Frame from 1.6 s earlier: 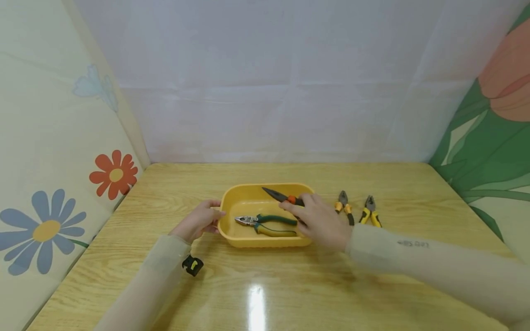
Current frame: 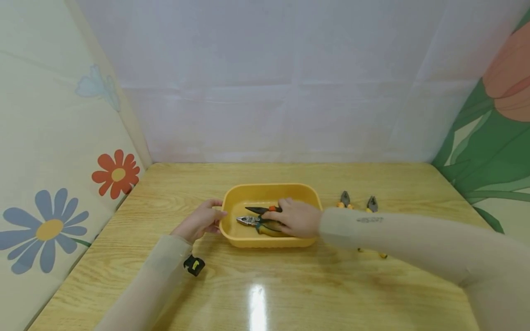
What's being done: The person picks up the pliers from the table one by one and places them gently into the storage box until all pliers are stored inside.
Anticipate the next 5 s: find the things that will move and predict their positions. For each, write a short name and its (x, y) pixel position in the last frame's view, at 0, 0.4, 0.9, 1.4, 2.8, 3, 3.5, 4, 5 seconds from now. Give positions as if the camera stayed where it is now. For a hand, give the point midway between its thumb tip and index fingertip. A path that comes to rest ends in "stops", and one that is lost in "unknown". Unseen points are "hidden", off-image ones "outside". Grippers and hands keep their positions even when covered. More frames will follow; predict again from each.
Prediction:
right hand: (272, 224) (273, 228) (275, 230) (289, 217) (335, 218) (341, 218) (358, 218) (370, 222) (370, 226)

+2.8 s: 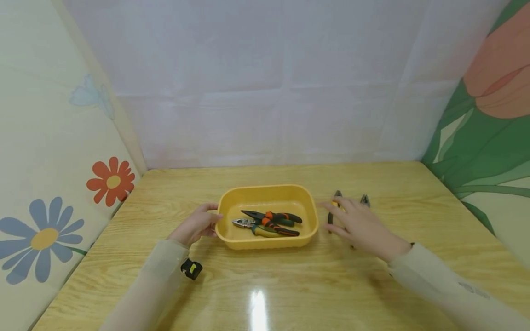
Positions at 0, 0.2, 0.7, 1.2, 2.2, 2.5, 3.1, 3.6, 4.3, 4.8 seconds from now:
yellow and black combination pliers: (365, 202) (365, 202) (365, 202) (365, 202) (365, 202) (365, 202) (360, 216) (362, 215) (364, 209) (363, 205)
right hand: (329, 216) (334, 216) (351, 216) (363, 218) (363, 223) (362, 225) (364, 227) (369, 237) (379, 217) (375, 211)

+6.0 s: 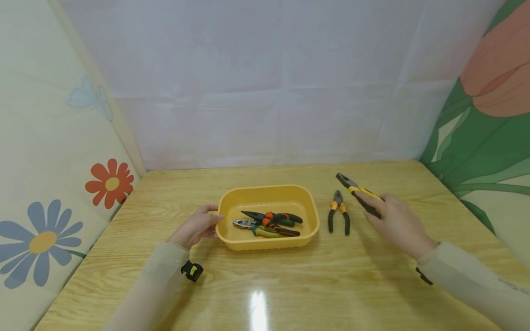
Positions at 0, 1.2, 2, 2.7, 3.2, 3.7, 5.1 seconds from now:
yellow and black combination pliers: (359, 193) (334, 191) (318, 192) (307, 194) (297, 194) (289, 195) (267, 205)
right hand: (367, 205) (344, 203) (328, 204) (317, 205) (308, 207) (299, 209) (274, 217)

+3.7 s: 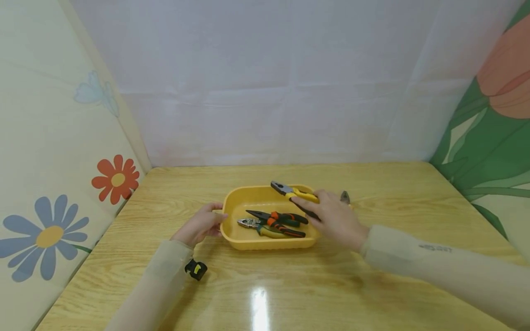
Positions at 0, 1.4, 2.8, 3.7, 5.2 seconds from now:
yellow and black combination pliers: (295, 195) (272, 204) (262, 221) (265, 230) (265, 230)
right hand: (305, 210) (279, 218) (270, 232) (279, 226) (322, 208)

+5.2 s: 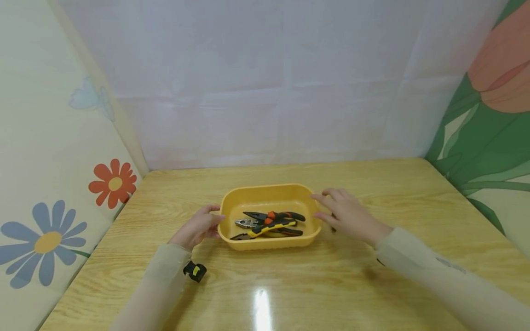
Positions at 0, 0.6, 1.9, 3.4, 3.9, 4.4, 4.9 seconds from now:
right hand: (319, 206) (330, 207) (340, 211) (337, 213) (343, 209) (346, 208) (346, 202)

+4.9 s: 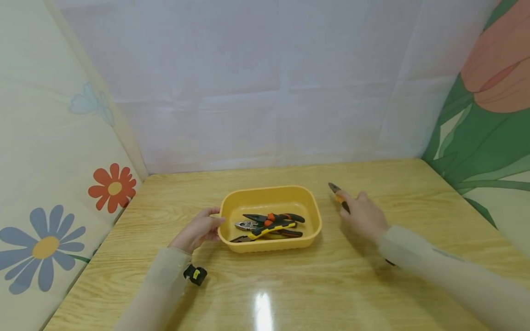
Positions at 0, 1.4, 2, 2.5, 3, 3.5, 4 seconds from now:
orange and black pliers: (342, 200) (324, 195) (312, 194) (303, 194) (296, 194) (287, 198) hidden
right hand: (345, 202) (330, 199) (317, 199) (308, 199) (300, 198) (291, 204) unknown

